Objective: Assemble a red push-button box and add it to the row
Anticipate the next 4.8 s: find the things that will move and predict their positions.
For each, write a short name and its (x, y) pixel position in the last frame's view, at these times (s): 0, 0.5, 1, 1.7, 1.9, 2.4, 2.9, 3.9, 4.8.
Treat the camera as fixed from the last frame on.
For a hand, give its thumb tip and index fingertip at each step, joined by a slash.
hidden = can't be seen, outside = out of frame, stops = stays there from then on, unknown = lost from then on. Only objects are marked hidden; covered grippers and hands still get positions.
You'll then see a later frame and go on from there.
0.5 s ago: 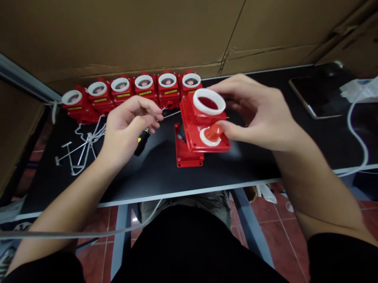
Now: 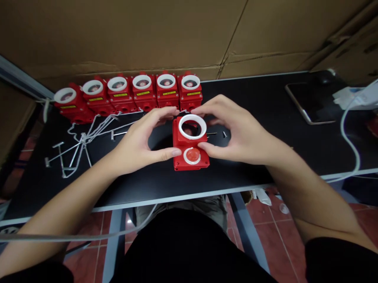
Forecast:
left hand: (184, 155)/(181, 113) (184, 150)/(185, 119) (185, 149)/(185, 121) (185, 148)/(185, 123) (184, 148)/(184, 124) (185, 149)/(182, 126) (185, 148)/(182, 126) (184, 148)/(184, 130) (182, 146)/(180, 128)
right hand: (196, 149)/(188, 120) (192, 152)/(190, 130) (193, 151)/(187, 129) (192, 150)/(185, 129) (193, 150)/(187, 131) (197, 149)/(190, 130) (194, 146)/(191, 142) (193, 147)/(186, 132) unknown

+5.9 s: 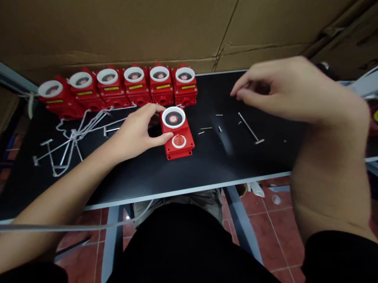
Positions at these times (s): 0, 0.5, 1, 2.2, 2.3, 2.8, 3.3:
long brass screw: (206, 128) (205, 128) (193, 138) (185, 142) (185, 140) (193, 141) (193, 141)
metal T-handle wrench: (250, 129) (250, 129) (250, 129) (250, 129) (250, 129) (250, 129) (267, 127)
right hand: (233, 97)/(229, 105) (212, 128)/(211, 129) (200, 135)/(194, 141) (193, 144)/(186, 150) (193, 144)/(188, 149) (268, 125)/(264, 122) (279, 126)/(278, 127)

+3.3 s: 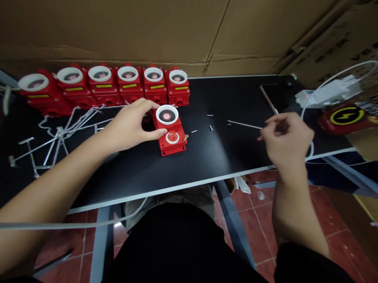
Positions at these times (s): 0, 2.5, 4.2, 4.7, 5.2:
black and yellow screwdriver: hidden (233, 252) hidden hidden (270, 49)
metal T-handle wrench: (251, 127) (226, 117) stops
white twist tie: hidden (144, 219) hidden hidden (224, 82)
right hand: (261, 126)/(261, 126) (196, 222)/(212, 223) (152, 188)/(150, 175) unknown

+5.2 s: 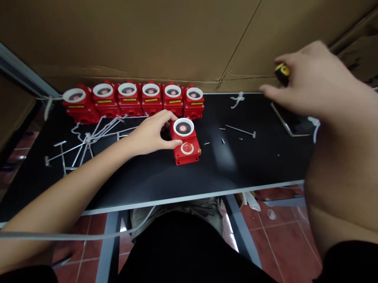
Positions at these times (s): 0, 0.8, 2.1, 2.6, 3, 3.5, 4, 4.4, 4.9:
black and yellow screwdriver: (283, 73) (252, 93) hidden hidden hidden (240, 113) (239, 108) (249, 111) (234, 118)
white twist tie: (237, 99) (225, 103) stops
right hand: (260, 84)/(265, 72) (258, 91)/(242, 76) unknown

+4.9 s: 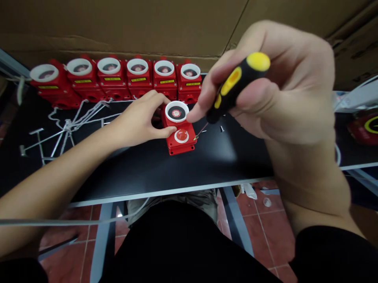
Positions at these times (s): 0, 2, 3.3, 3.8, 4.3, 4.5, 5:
black and yellow screwdriver: (230, 88) hidden (244, 89) (243, 87) (246, 92) (241, 89) hidden

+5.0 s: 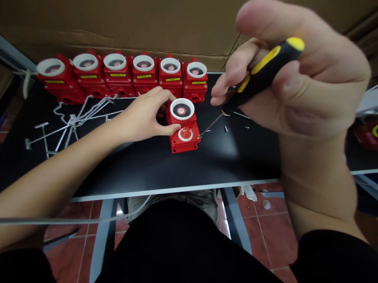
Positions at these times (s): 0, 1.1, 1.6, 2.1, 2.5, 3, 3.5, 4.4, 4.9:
black and yellow screwdriver: hidden (248, 87) (255, 151) (207, 232) (203, 226) (210, 227) hidden (249, 58) (241, 68)
left hand: (178, 128)/(175, 111) (178, 129)/(174, 112) (178, 128)/(174, 112) (172, 126)/(168, 111) (171, 125)/(167, 110) (173, 127)/(170, 103) (173, 126)/(171, 108) (172, 126)/(172, 110) (172, 127)/(173, 111)

